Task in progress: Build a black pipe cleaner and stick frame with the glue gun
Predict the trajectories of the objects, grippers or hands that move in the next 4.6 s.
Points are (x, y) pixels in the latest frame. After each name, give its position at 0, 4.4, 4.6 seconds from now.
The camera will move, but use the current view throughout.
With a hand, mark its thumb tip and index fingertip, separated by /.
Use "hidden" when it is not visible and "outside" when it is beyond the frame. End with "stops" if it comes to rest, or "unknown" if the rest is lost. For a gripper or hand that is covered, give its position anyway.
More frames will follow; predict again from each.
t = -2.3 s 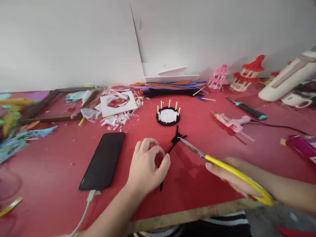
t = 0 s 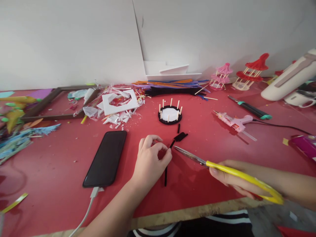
yellow and red handled scissors: (219, 169) hidden (224, 157)
long black pipe cleaner: (169, 150) (176, 144) (177, 145)
left hand: (166, 149)/(166, 154) (170, 148)/(171, 149) (173, 148)/(173, 149)

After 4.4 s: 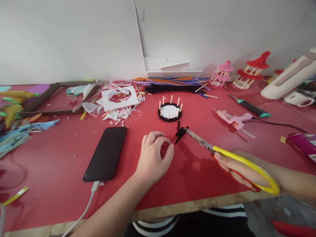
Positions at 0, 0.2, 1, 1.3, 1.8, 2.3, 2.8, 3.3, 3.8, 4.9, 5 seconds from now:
yellow and red handled scissors: hidden (223, 153) (221, 152) (228, 149) (237, 97) (218, 111) stops
short black pipe cleaner piece: hidden hidden hidden (189, 126) (220, 52) (204, 76) stops
black pipe cleaner piece: hidden hidden hidden hidden (181, 133) (165, 130) (163, 127) (164, 125) (167, 125) (169, 121) (169, 121)
left hand: (169, 144)/(170, 146) (172, 144)/(172, 145) (173, 145)/(173, 148) (173, 143)/(172, 142) (178, 136)/(178, 135) (167, 130)/(169, 127) (165, 128)/(167, 126) (164, 126)/(167, 130) (167, 127)/(169, 131) (170, 123)/(174, 126) (171, 124)/(173, 125)

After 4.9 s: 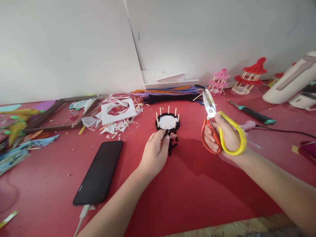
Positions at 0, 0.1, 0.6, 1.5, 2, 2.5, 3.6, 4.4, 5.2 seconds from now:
yellow and red handled scissors: (216, 122) (217, 122) (216, 123) (227, 162) (220, 168) (215, 173) (208, 178) (224, 166) (211, 159)
short black pipe cleaner piece: (199, 86) (200, 86) (199, 87) (178, 136) hidden hidden hidden hidden hidden
black pipe cleaner piece: (167, 134) (167, 134) (165, 134) (167, 147) (169, 155) (167, 155) (165, 153) (162, 147) hidden
left hand: (168, 136)/(172, 139) (169, 137)/(171, 138) (167, 137)/(167, 143) (163, 143)/(166, 150) (167, 159)/(164, 160) (165, 158)/(164, 162) (162, 156)/(161, 162) (158, 150)/(159, 156) (176, 140)/(180, 144)
right hand: (214, 113)/(213, 135) (214, 113)/(214, 136) (215, 113)/(213, 137) (211, 168)/(239, 174) unknown

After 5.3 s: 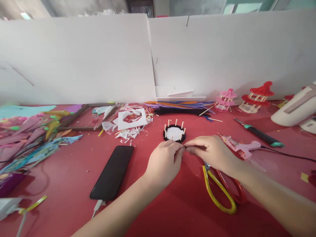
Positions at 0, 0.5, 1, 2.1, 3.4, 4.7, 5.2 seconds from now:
pink glue gun: (240, 147) (240, 147) (240, 147) (240, 147) (238, 147) hidden (230, 163)
round black and white frame with sticks: (174, 134) (174, 134) (170, 129) (176, 143) (175, 139) (170, 139) (169, 139)
left hand: (180, 149)/(183, 154) (162, 130)/(162, 126) (158, 137)/(155, 136) (170, 148)/(168, 143) (159, 138)/(167, 146) (170, 150)/(169, 146) (176, 152)/(170, 137)
right hand: (187, 149)/(181, 148) (193, 127)/(189, 125) (182, 124)/(180, 124) (198, 146)/(192, 145) (255, 147)/(239, 141) unknown

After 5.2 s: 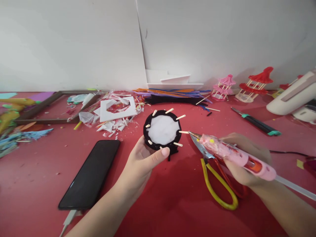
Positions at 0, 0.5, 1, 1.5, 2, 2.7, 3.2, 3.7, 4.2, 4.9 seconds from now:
pink glue gun: (232, 155) (232, 154) (232, 154) (232, 155) (234, 160) (231, 163) (231, 163) (223, 150) (231, 138) (240, 141)
round black and white frame with sticks: (162, 130) (161, 130) (161, 131) (163, 131) (161, 131) (161, 132) (161, 132) (160, 131) (158, 129) (169, 137)
left hand: (171, 146)/(164, 128) (172, 145)/(162, 127) (170, 145)/(163, 128) (169, 145)/(163, 128) (167, 142)/(160, 125) (172, 146)/(165, 130) (171, 145)/(162, 127) (166, 142)/(162, 132) (157, 137)/(156, 127) (161, 152)/(163, 131)
right hand: (225, 150)/(223, 147) (225, 148)/(221, 149) (225, 149)/(223, 152) (227, 150)/(225, 152) (223, 154)/(221, 149) (222, 158)/(221, 157) (221, 156)/(222, 159) (217, 150)/(216, 147) (243, 137)/(229, 130) (185, 138)/(183, 142)

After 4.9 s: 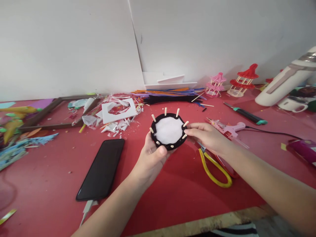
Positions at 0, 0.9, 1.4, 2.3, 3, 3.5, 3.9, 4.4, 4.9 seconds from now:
round black and white frame with sticks: (169, 131) (164, 142) (163, 141) (160, 146) (162, 140) (162, 142) (160, 140) stops
short black pipe cleaner piece: hidden hidden hidden hidden hidden (188, 93) (188, 103) (186, 111) (189, 112)
left hand: (164, 141)/(163, 126) (147, 127)/(176, 128) (141, 125)/(177, 127) (122, 134)/(160, 120) (142, 130)/(162, 121) (145, 131)/(159, 128) (144, 131)/(157, 126) (145, 130)/(158, 124) (144, 129)/(155, 123)
right hand: (183, 132)/(182, 135) (177, 133)/(179, 135) (182, 120)/(182, 127) (183, 130)/(181, 135) (201, 132)/(196, 127) (190, 99)/(191, 97) (187, 106)/(186, 104) (187, 112)/(185, 108) (187, 111)/(188, 112)

